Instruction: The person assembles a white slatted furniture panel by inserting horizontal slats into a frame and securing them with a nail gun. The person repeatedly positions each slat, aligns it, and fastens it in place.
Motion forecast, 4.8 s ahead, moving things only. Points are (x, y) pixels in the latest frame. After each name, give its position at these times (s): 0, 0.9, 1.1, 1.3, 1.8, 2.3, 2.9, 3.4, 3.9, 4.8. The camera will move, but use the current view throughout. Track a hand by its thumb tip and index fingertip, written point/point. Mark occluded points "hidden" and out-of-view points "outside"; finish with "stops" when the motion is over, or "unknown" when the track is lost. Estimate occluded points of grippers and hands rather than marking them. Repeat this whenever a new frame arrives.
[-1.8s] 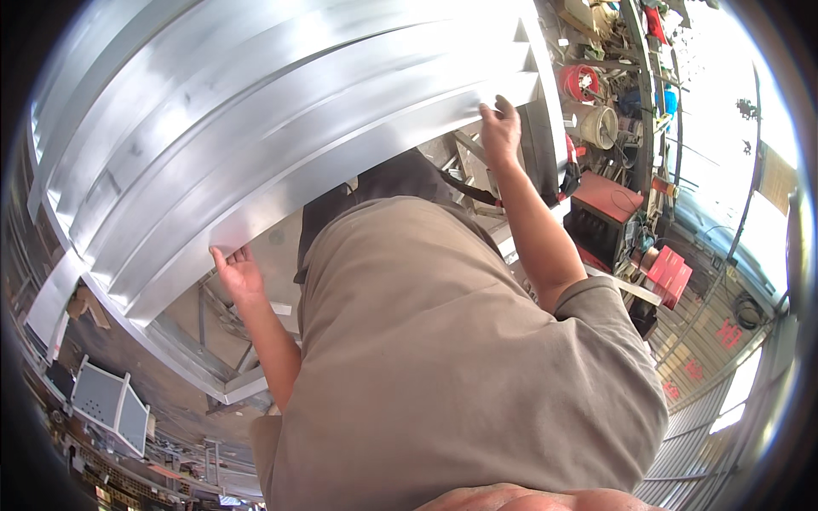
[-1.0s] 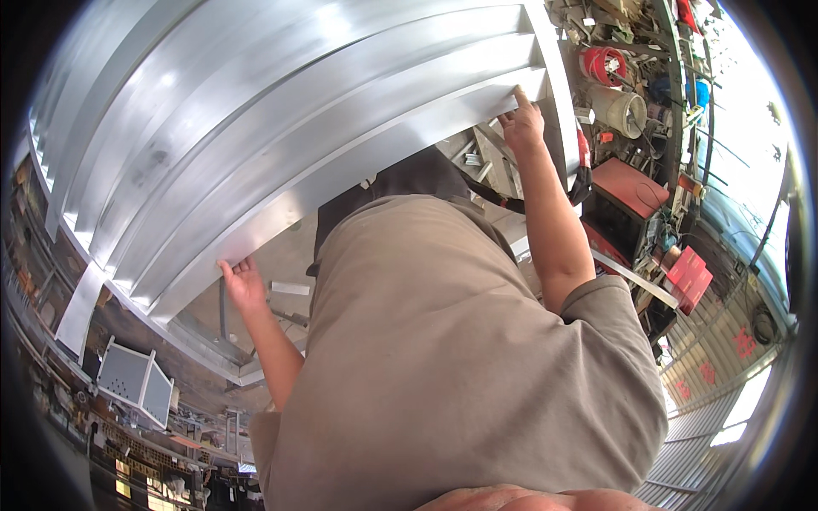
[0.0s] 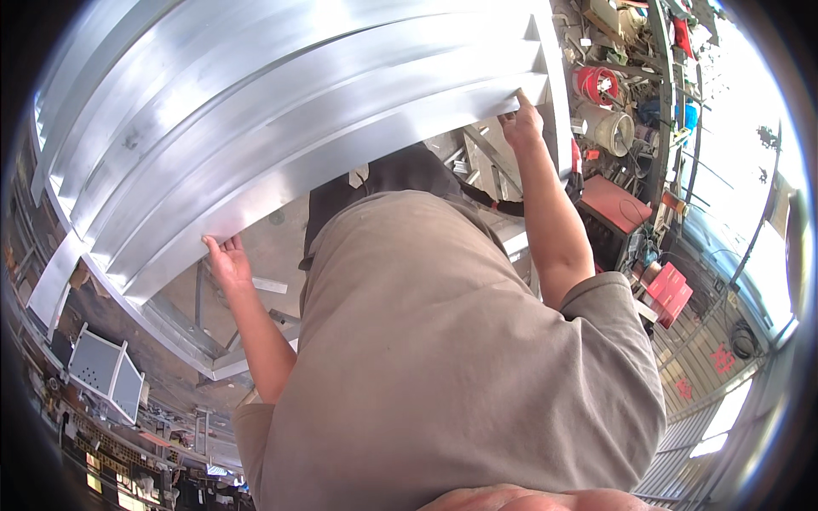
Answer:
long silver metal slat: (351, 151) (307, 173) (303, 177) (305, 178) (331, 157) (330, 129) (311, 119) (334, 104) (346, 83) (342, 52)
left hand: (201, 238)/(212, 227) (209, 244)/(216, 233) (207, 242)/(216, 233) (209, 245)/(217, 237) (189, 247)/(200, 234) (164, 216)/(175, 206) (145, 198)/(155, 189) (122, 175)/(129, 180) (97, 140)/(108, 149) (87, 80)/(95, 91)
right hand: (507, 98)/(513, 93) (521, 92)/(517, 88) (527, 86)/(519, 86) (534, 87)/(524, 88) (528, 90)/(516, 88) (506, 91)/(510, 87) (527, 84)/(510, 86) stops

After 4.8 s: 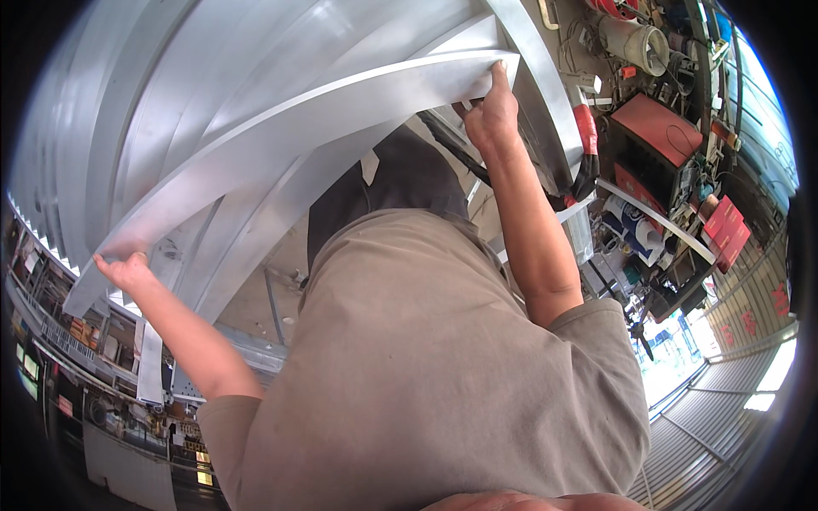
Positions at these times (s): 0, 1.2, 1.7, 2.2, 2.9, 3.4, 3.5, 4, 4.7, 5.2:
long silver metal slat: (275, 135) (247, 74) (250, 72) (285, 139) (322, 173) (266, 117) (256, 106) (272, 129) (294, 161) (249, 91)
left hand: (97, 251)/(108, 243) (28, 178)/(34, 176) unknown

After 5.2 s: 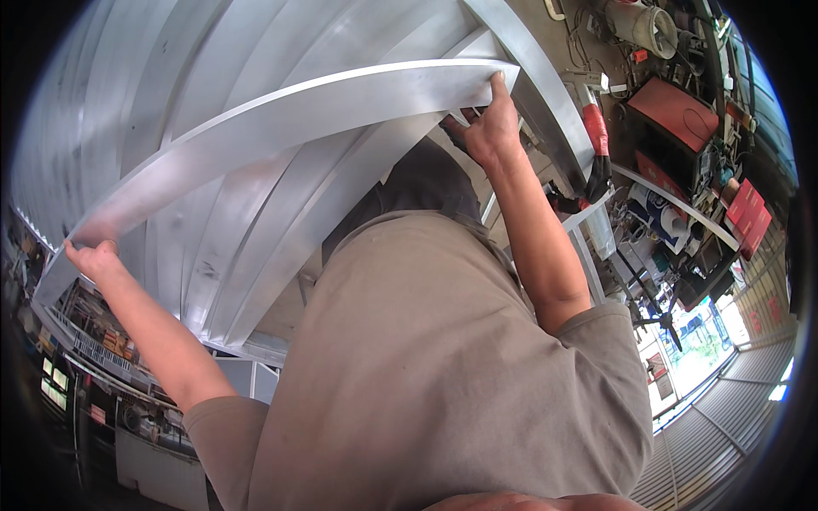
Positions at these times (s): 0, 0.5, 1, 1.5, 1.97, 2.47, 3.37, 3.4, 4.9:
long silver metal slat: (263, 128) (318, 193) (296, 179) (262, 137) (323, 199) (267, 150) (324, 208) (323, 207) (277, 166)
left hand: (67, 238)/(78, 227) (171, 312)/(180, 299) (142, 294)/(151, 278) (76, 244)/(88, 234) (180, 312)/(189, 302) (89, 263)/(102, 249) (190, 319)/(197, 305) (191, 319)/(198, 305) (112, 281)/(124, 265)

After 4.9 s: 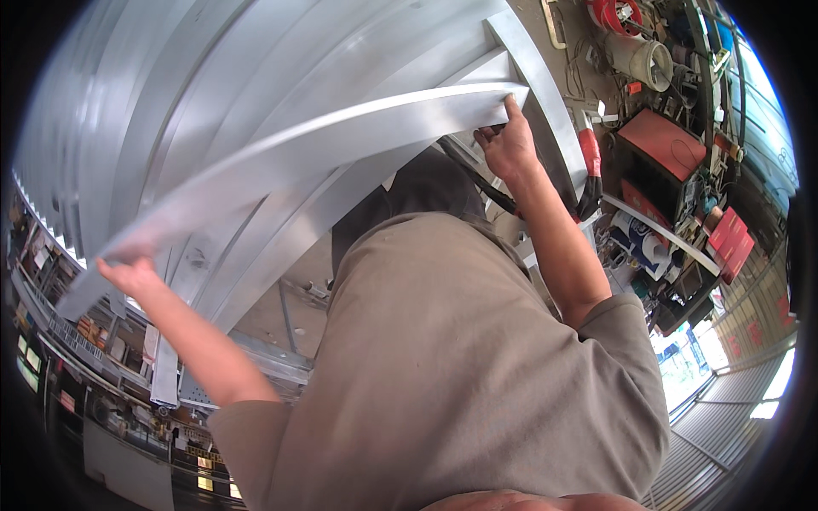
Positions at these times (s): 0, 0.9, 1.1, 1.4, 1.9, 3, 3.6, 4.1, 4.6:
long silver metal slat: (289, 156) (262, 107) (296, 156) (328, 193) (286, 154) (324, 196) (250, 81) (257, 80) (321, 193)
left hand: (98, 257)/(112, 243) (45, 191)/(61, 179) (99, 259)/(112, 245) (160, 300)/(171, 288) (92, 255)/(107, 245) (155, 307)/(165, 291) unknown
right hand: (510, 96)/(491, 99) (506, 94)/(484, 99) (509, 99)/(490, 102) (513, 101)/(496, 104) (508, 97)/(490, 108) (509, 105)/(495, 110) (502, 92)/(485, 101) (501, 94)/(484, 110) (505, 108)/(497, 120)

